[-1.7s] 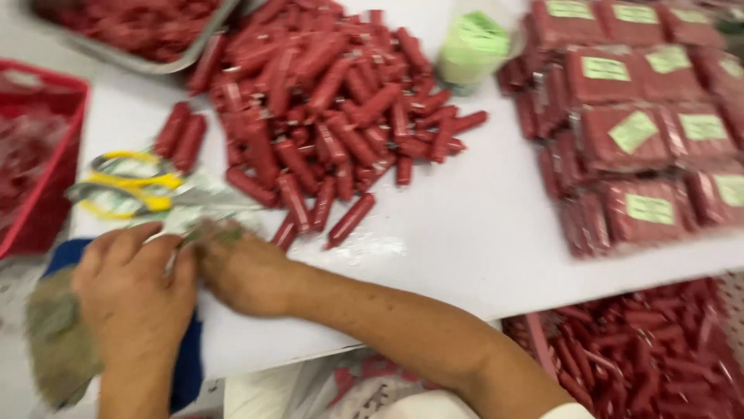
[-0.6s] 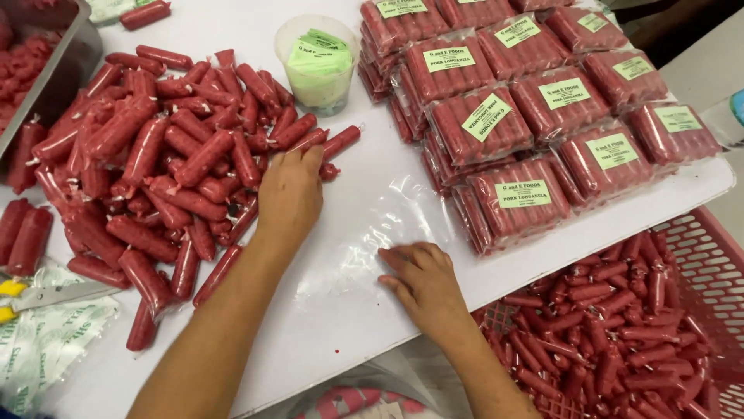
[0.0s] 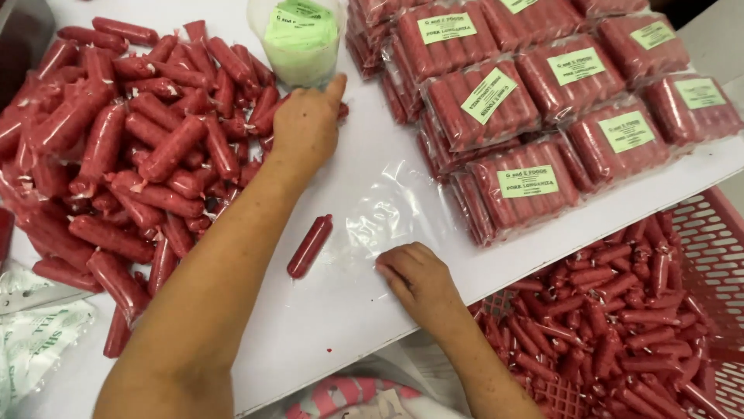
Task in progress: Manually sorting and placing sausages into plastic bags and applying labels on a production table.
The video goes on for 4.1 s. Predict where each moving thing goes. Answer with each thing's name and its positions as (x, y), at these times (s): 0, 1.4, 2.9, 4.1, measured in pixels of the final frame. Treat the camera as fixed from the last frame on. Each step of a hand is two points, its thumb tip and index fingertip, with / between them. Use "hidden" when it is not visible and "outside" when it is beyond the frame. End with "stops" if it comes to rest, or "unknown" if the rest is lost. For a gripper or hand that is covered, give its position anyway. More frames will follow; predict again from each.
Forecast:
clear plastic bag: (378, 221) (391, 219) (386, 220) (337, 273)
red sausage: (309, 246) (309, 246) (370, 328) hidden
red sausage: (337, 113) (333, 281) (400, 329) hidden
red sausage: hidden (308, 242) (372, 301) hidden
red sausage: hidden (314, 151) (387, 325) hidden
left hand: (324, 114)/(336, 82) (303, 169)/(312, 149) (382, 339)/(389, 283) unknown
right hand: (380, 268)/(379, 264) (378, 280)/(366, 270) (404, 311)/(388, 248) (283, 357)/(264, 310)

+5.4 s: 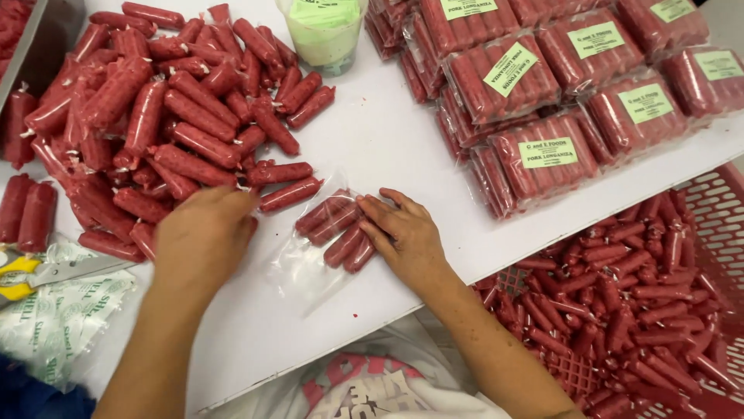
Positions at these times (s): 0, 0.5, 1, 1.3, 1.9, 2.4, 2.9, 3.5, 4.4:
clear plastic bag: (320, 242) (324, 239) (335, 226) (336, 221) (332, 215) (323, 241) (352, 259) (335, 253) (355, 250)
red sausage: (334, 225) (339, 219) (329, 209) (328, 205) hidden hidden hidden hidden (372, 234)
red sausage: (360, 253) (365, 249) (361, 245) (364, 236) hidden hidden hidden hidden (382, 285)
red sausage: (323, 212) (327, 207) (320, 200) (318, 197) hidden hidden hidden hidden (371, 217)
red sausage: (345, 243) (349, 239) (351, 235) (353, 227) hidden hidden hidden hidden (378, 267)
red sausage: (289, 194) (236, 326) (338, 226) (341, 216) hidden hidden hidden hidden (374, 253)
left hand: (249, 221)/(258, 211) (221, 342)/(210, 316) (325, 260)/(328, 235) (311, 263)/(317, 260) (295, 249)/(300, 243) (297, 299)/(302, 282) (353, 271)/(352, 246) (235, 208)/(234, 187) (324, 16)/(321, 8)
right hand: (363, 226)/(359, 201) (370, 223)/(368, 192) (371, 213)/(364, 168) (348, 176)/(327, 149) (342, 251)/(306, 210) (356, 271)/(337, 226) (363, 307)/(358, 278) (344, 267)/(339, 217) (396, 240)/(390, 211)

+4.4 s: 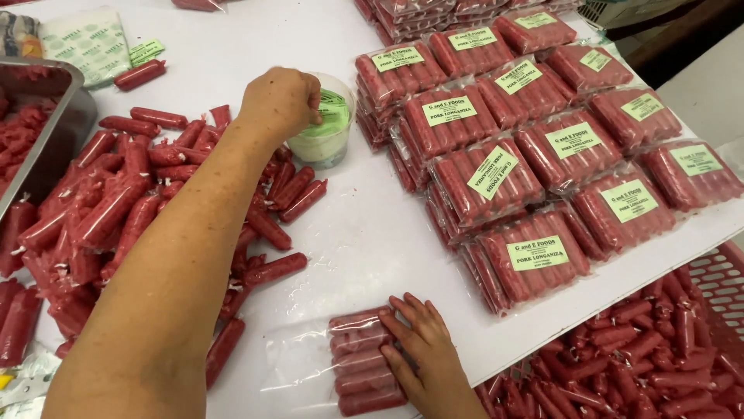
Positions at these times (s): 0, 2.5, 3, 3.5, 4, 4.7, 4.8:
clear plastic bag: (343, 361) (332, 380) (337, 367) (342, 384) (535, 256) (545, 237) (545, 237)
green paper label: (325, 111) hidden hidden hidden (551, 250) (544, 225) (544, 225)
left hand: (315, 119)/(312, 113) (262, 390)/(282, 354) (275, 357)/(254, 334) (332, 408)/(339, 361) (527, 278)/(511, 295) outside outside
right hand: (387, 347)/(380, 315) (406, 375)/(397, 372) (400, 359)/(401, 305) (385, 411)/(401, 322) (587, 240)/(630, 194) outside outside

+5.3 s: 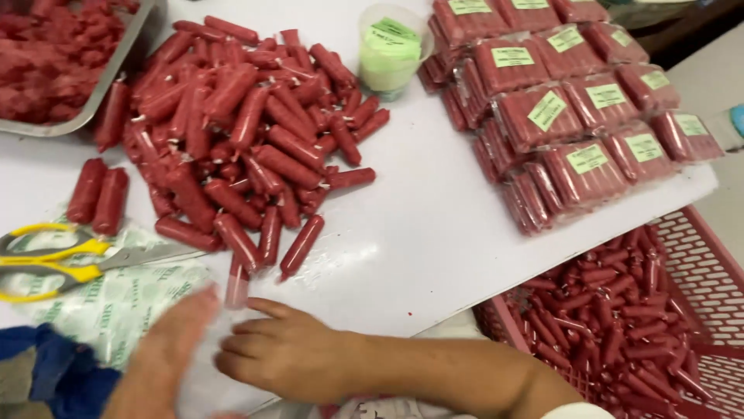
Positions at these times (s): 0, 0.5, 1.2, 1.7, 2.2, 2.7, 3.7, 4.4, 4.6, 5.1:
clear plastic bag: (212, 355) (451, 246) (456, 231) (462, 231) (461, 234) (463, 239) (459, 235) (469, 238) (477, 234) (457, 247)
red sausage: (349, 178) (349, 178) (349, 178) (401, 196) (419, 214) (419, 214) (419, 214) (457, 295) (450, 300) (422, 276)
red sausage: hidden hidden (401, 201) (404, 231) (404, 231) (404, 231) (404, 231) (462, 318) (456, 312) (456, 288)
red sausage: (345, 140) (345, 140) (345, 140) (345, 140) (382, 157) (406, 213) (406, 213) (447, 281) (445, 281) (414, 263)
red sausage: hidden hidden hidden hidden hidden hidden (402, 191) (454, 304) (445, 306) (417, 284)
left hand: (229, 393)/(207, 302) (447, 233)/(422, 239) (402, 202)/(399, 191) (388, 202)/(385, 192) (377, 182)/(383, 145) (314, 191)/(319, 179) (391, 214)/(408, 198) (460, 323)/(454, 277) (448, 319)/(452, 270) (438, 287)/(428, 250)
right hand: (249, 364)/(229, 357) (462, 232)/(476, 183) (434, 271)/(432, 267) (445, 282)/(433, 273) (452, 292)/(432, 272) (454, 300)/(430, 282) (452, 302)/(428, 285) (460, 314)/(445, 276) (470, 310)/(459, 250) (442, 307)/(433, 252)

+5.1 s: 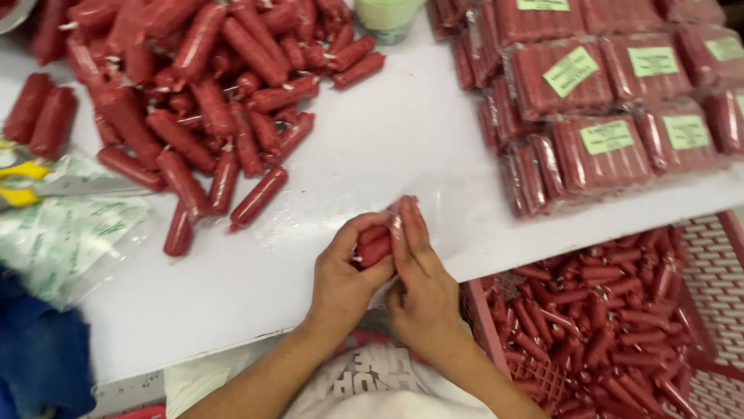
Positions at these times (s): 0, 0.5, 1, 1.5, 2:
clear plastic bag: (428, 221) (411, 211) (400, 214) (386, 215) (384, 212)
red sausage: (374, 248) (429, 229) (439, 207) (418, 199) (404, 199)
red sausage: (418, 267) (423, 242) (433, 226) (416, 243) (414, 242)
red sausage: (372, 233) (418, 202) (424, 185) (413, 183) (399, 182)
red sausage: (375, 256) (405, 234) (430, 214) (410, 230) (407, 229)
left hand: (398, 263)/(394, 220) (394, 270)/(409, 201) (402, 237)/(408, 201) (379, 250)/(387, 226) (341, 247)/(384, 226)
right hand: (403, 285)/(394, 223) (380, 293)/(367, 228) (449, 208)/(444, 193) (430, 212)/(417, 184) (430, 201)/(419, 169)

